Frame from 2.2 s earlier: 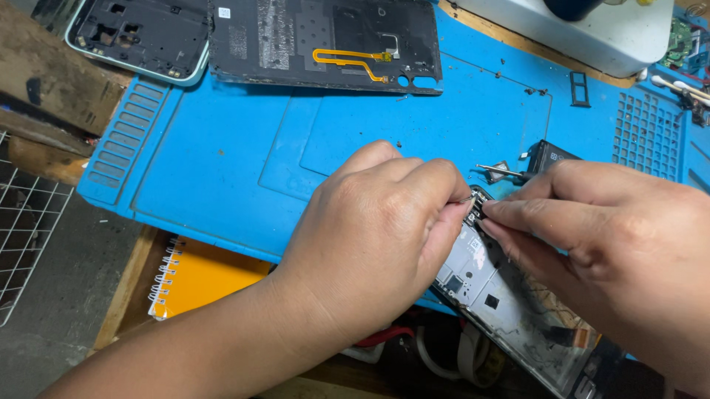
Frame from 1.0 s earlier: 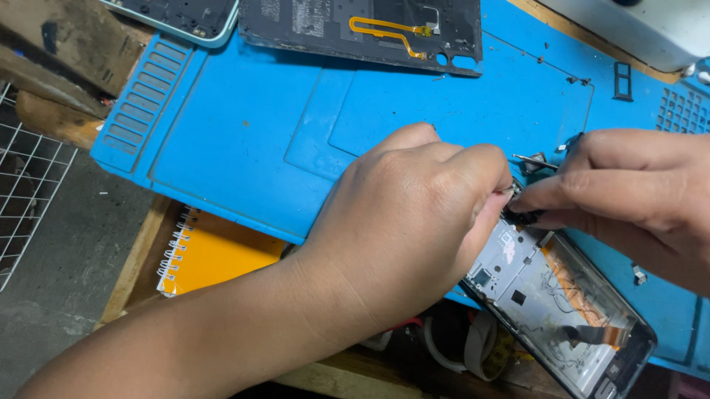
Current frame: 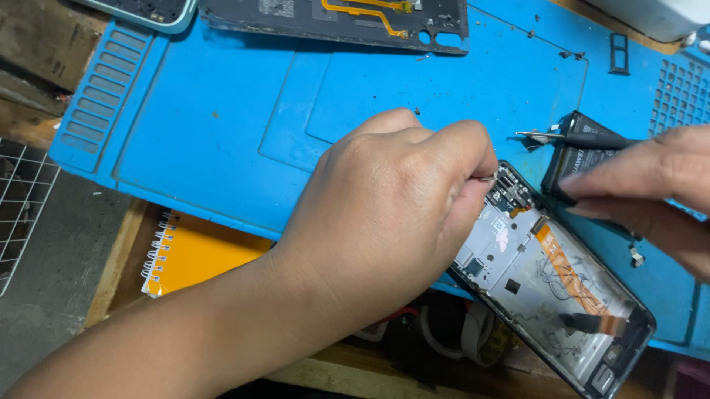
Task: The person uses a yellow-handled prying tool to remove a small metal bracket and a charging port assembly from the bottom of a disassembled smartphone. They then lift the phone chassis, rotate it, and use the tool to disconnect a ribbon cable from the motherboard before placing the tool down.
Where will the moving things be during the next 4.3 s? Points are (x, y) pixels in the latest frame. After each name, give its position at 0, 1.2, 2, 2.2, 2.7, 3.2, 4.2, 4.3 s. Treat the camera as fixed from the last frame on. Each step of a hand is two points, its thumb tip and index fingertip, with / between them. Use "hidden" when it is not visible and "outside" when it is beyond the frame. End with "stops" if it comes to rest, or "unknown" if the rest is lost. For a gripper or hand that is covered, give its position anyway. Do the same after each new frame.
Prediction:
disassembled smartphone chassis: (546, 284) (583, 307) (582, 306) (581, 307) (566, 293) stops
black screwdriver with yellow cap: (588, 141) (606, 152) (601, 141) stops
left hand: (488, 185)/(474, 182) (488, 203)/(479, 199) (486, 205)/(479, 198) (486, 205)/(475, 200) (488, 207)/(479, 199) stops
right hand: (581, 218)/(564, 186) (630, 150)/(644, 119) (668, 203)/(685, 216) (634, 189)/(652, 184) (578, 232)/(563, 198) (549, 250)/(583, 218) (549, 254)/(583, 229) (547, 254)/(580, 230)

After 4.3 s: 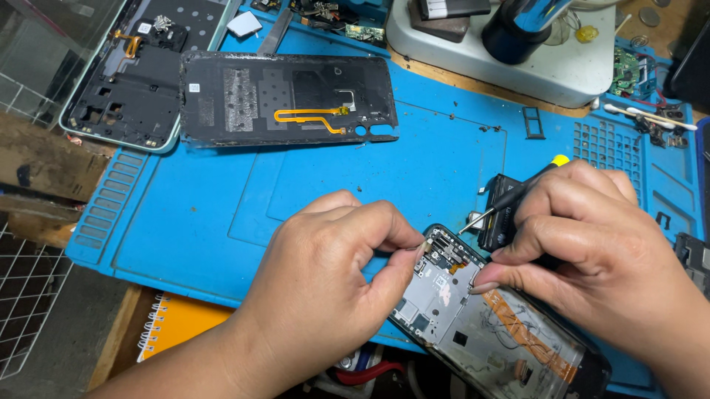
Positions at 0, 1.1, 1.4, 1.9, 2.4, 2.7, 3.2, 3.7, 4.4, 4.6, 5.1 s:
disassembled smartphone chassis: (493, 326) (501, 328) (503, 329) (494, 332) (491, 329) (467, 341) (470, 359) (460, 360) (450, 363) stops
left hand: (414, 255)/(406, 250) (415, 256)/(407, 250) (418, 259)/(412, 252) (412, 259)/(404, 252) (410, 253)/(400, 249) (409, 250)/(398, 245) (410, 248)/(403, 246) (404, 244)/(401, 238) (398, 238)/(395, 236) (402, 241)/(396, 242) (410, 271)/(393, 249)
right hand: (486, 291)/(508, 267) (488, 296)/(512, 273) (490, 293)/(512, 271) (489, 289)/(507, 264) (491, 281)/(504, 253) (504, 249)/(491, 229) (477, 250)/(473, 235) (475, 252)/(476, 239) (487, 244)/(486, 234) (492, 244)/(489, 232) (495, 253)/(495, 241)

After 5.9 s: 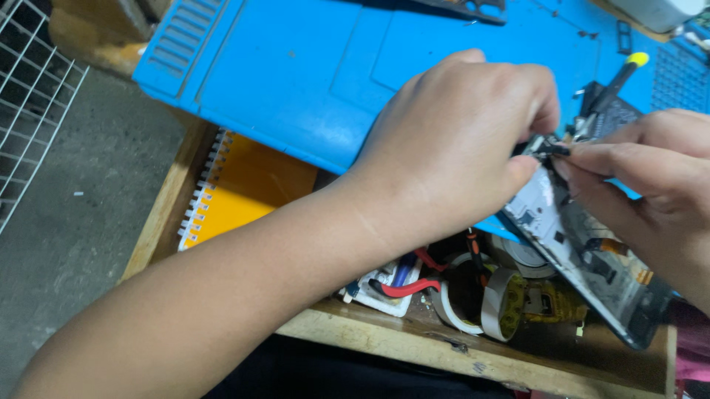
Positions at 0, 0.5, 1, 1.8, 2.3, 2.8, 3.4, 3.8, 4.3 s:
disassembled smartphone chassis: (584, 242) (617, 236) (608, 240) (619, 249) (602, 246) (555, 239) (557, 233) (552, 240) (555, 243)
left hand: (524, 158)/(534, 131) (547, 162)/(549, 128) (549, 167)/(551, 130) (549, 176)/(572, 132) (541, 177)/(588, 161) (532, 167)/(584, 156) (533, 167)/(584, 149) (527, 169)/(581, 170) (530, 168)/(583, 158)
right hand: (562, 173)/(572, 158) (594, 179)/(569, 142) (583, 211)/(572, 160) (604, 141)/(608, 119) (605, 136)/(598, 123) (607, 149)/(603, 117) (667, 116)/(652, 99) (677, 104)/(699, 86) outside

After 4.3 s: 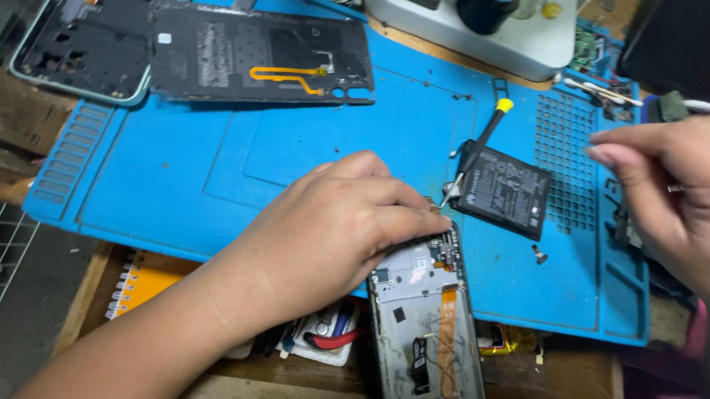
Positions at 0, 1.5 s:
black screwdriver with yellow cap: (478, 149) (573, 163)
right hand: (620, 163)/(606, 143) (573, 171)/(601, 109)

